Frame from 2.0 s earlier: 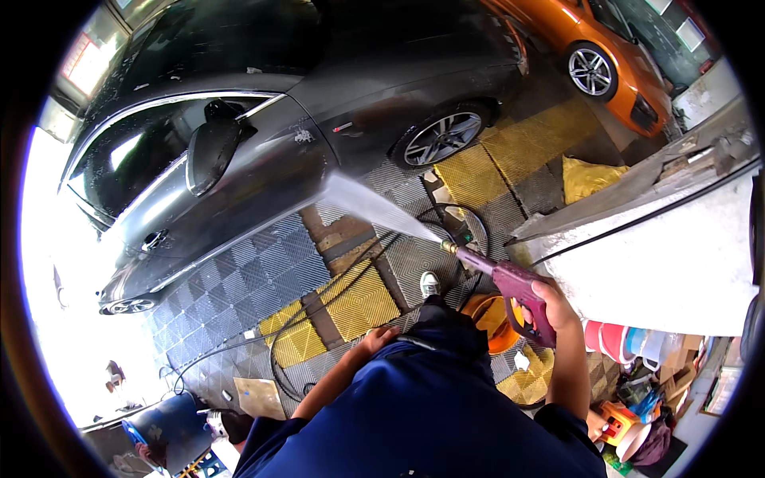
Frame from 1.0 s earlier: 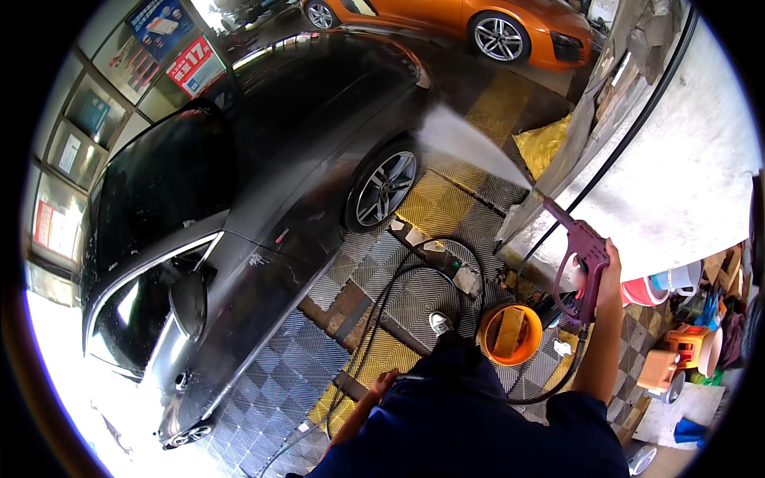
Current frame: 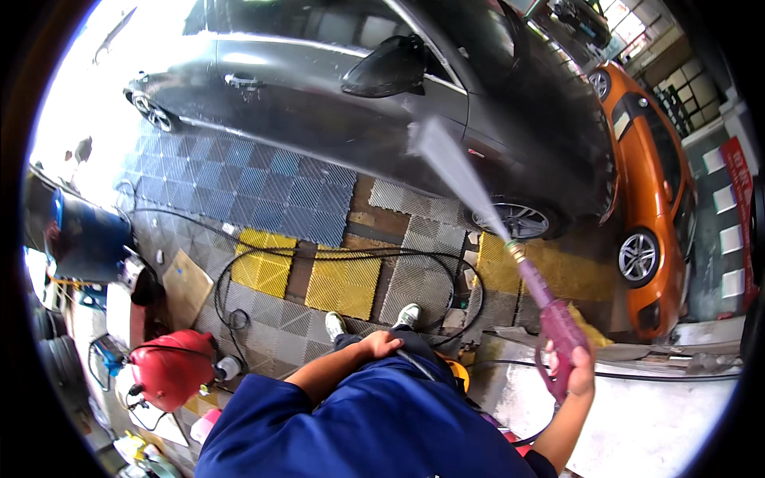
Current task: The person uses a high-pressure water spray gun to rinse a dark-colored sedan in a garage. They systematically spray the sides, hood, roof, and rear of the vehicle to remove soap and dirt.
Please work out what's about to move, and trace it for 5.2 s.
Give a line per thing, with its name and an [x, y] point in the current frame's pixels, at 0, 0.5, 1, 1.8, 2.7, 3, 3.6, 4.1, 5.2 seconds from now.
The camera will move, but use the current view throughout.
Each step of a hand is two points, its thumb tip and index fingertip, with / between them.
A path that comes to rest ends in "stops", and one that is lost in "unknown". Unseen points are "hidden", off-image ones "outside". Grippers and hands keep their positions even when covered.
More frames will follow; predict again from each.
purple high-pressure spray gun: [557, 323] [504, 361] [514, 325] [461, 241] hidden hidden hidden [87, 95] [119, 178]
black pressure hose: [415, 363] [403, 359] [372, 351] [336, 307] [120, 201] [133, 205] [122, 197] [108, 205] [118, 195]
left hand: [402, 342]/[393, 348] [386, 327]/[380, 332] [353, 319]/[345, 322] [322, 279]/[316, 289] [124, 172]/[125, 183] [132, 183]/[137, 195] [125, 175]/[128, 185] [115, 182]/[117, 189] [123, 171]/[124, 175]
right hand: [581, 351]/[557, 342] [536, 372]/[511, 375] [555, 340]/[522, 340] [496, 260]/[471, 256] unknown

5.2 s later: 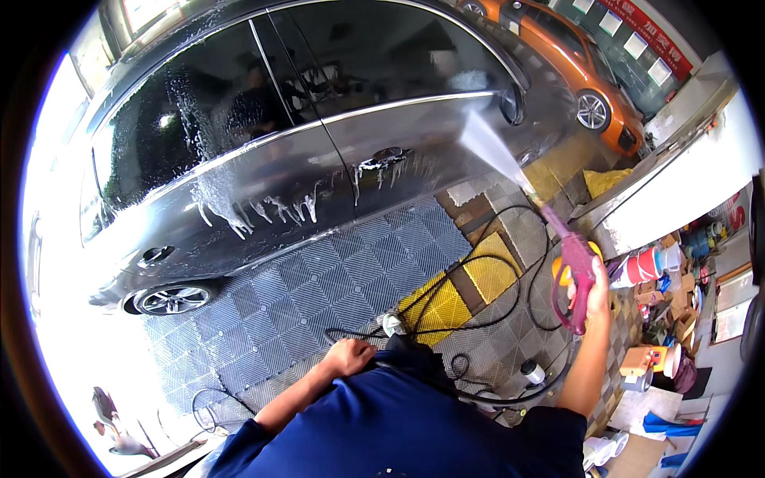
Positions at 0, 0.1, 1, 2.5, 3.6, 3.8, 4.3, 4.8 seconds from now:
purple high-pressure spray gun: [576, 256] [542, 265] [566, 283] [521, 304] [543, 290] [571, 266] [622, 139] outside
black pressure hose: [406, 372] [405, 376] [399, 365] [374, 362] [363, 339] [372, 342] [408, 322] [391, 264]
left hand: [374, 350]/[367, 356] [375, 351]/[368, 356] [381, 346]/[374, 351] [359, 341]/[358, 341] [351, 324]/[352, 327] [358, 325]/[353, 330] [393, 300]/[384, 309] [355, 244]/[351, 263]
right hand: [599, 256]/[573, 265] [567, 271]/[543, 274] [577, 286]/[561, 297] [533, 322]/[518, 308] [560, 289]/[543, 300] [582, 272]/[568, 280] [657, 150]/[633, 147] outside

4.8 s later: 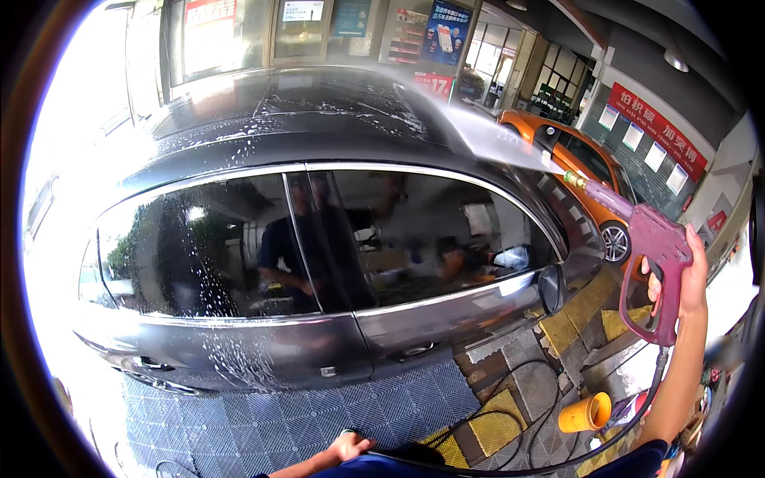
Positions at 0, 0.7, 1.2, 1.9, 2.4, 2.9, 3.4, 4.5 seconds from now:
purple high-pressure spray gun: [654, 237] [565, 138] [534, 99] [570, 152] [464, 141] [440, 77] [406, 72] [172, 201]
black pressure hose: [404, 460] [402, 400] [436, 374] [349, 429] [304, 431] [322, 417] [375, 374] [201, 420]
left hand: [371, 440]/[363, 450] [356, 411]/[350, 408] [372, 389]/[363, 391] [319, 412]/[322, 418] [276, 420]/[281, 426] [273, 412]/[278, 407] [266, 385]/[272, 382] [184, 406]/[192, 410]
right hand: [694, 228]/[650, 236] [587, 121]/[562, 138] [548, 78]/[526, 97] [614, 106]/[549, 135] [555, 44]/[446, 122] [464, 38]/[438, 76] [421, 46]/[394, 70] [118, 96]/[174, 179]

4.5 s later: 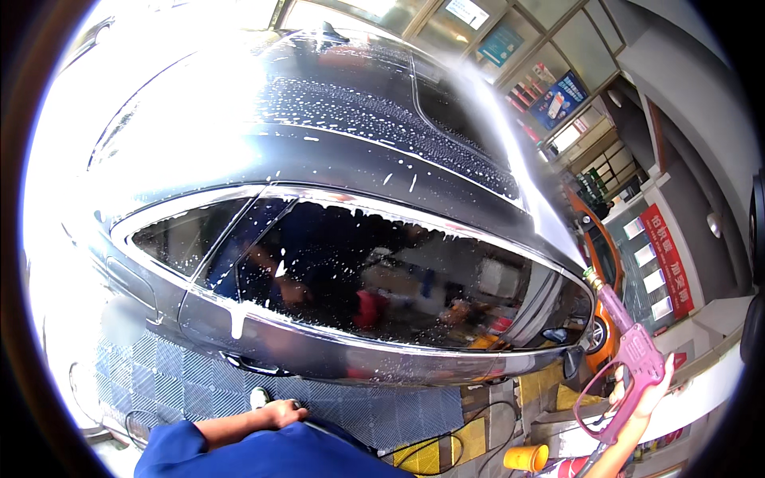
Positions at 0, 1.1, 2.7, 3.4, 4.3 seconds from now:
purple high-pressure spray gun: [637, 354] [619, 211] [547, 397] [539, 163] [494, 141]
black pressure hose: [325, 431] [350, 421] [282, 435] [214, 395] [212, 402]
left hand: [301, 418]/[302, 417] [298, 417]/[299, 417] [201, 405]/[204, 403] [159, 366]/[163, 367] [162, 368]/[170, 372]
right hand: [674, 348]/[641, 347] [652, 203]/[617, 208] [652, 408]/[555, 373] [600, 152]/[532, 149] [568, 122]/[482, 126]

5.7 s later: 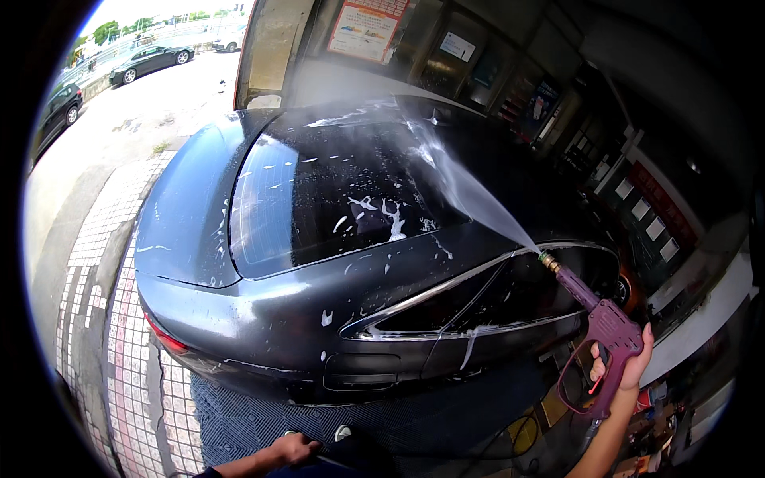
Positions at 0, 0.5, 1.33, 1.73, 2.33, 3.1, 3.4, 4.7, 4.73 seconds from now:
purple high-pressure spray gun: [611, 327] [596, 333] [531, 221] [500, 176] [453, 172] [571, 400] [569, 422] outside outside
black pressure hose: [336, 462] [337, 459] [351, 471] [306, 452] [240, 438] outside outside [242, 453] [241, 452]
left hand: [315, 443]/[310, 453] [311, 442]/[301, 452] [302, 458]/[293, 469] [257, 432]/[256, 446] [213, 408]/[211, 423] [265, 460]/[258, 463] [268, 474]/[263, 477] [211, 430]/[211, 437] [210, 430]/[210, 437]
right hand: [652, 321]/[607, 322] [644, 325]/[596, 330] [567, 201]/[523, 218] [544, 153]/[495, 179] [506, 132]/[447, 174] [628, 399]/[566, 413] [620, 429]/[556, 442] outside outside

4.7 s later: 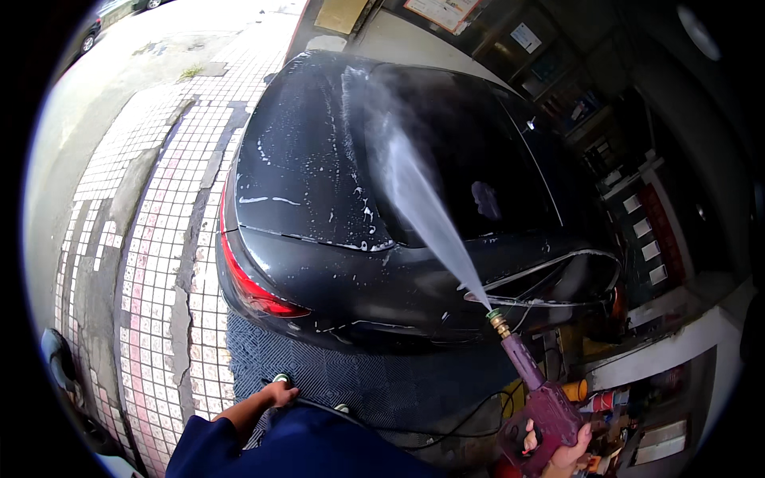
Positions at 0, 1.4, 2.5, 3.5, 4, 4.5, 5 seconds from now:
purple high-pressure spray gun: [551, 411] [672, 385] [650, 406] [623, 411] [617, 419] [624, 427] [577, 449]
black pressure hose: [329, 409] [448, 456] [451, 469] [453, 453] [458, 459] stops
left hand: [297, 391]/[290, 398] [439, 441]/[414, 444] [444, 450]/[425, 450] [429, 455]/[411, 454] [432, 462]/[409, 463] [425, 464]/[406, 463] [430, 461]/[410, 461]
right hand: [599, 418]/[558, 409] [685, 383]/[667, 388] [667, 404]/[645, 410] [645, 412]/[622, 407] [637, 415]/[614, 421] [639, 426]/[619, 434] [594, 455]/[575, 444]

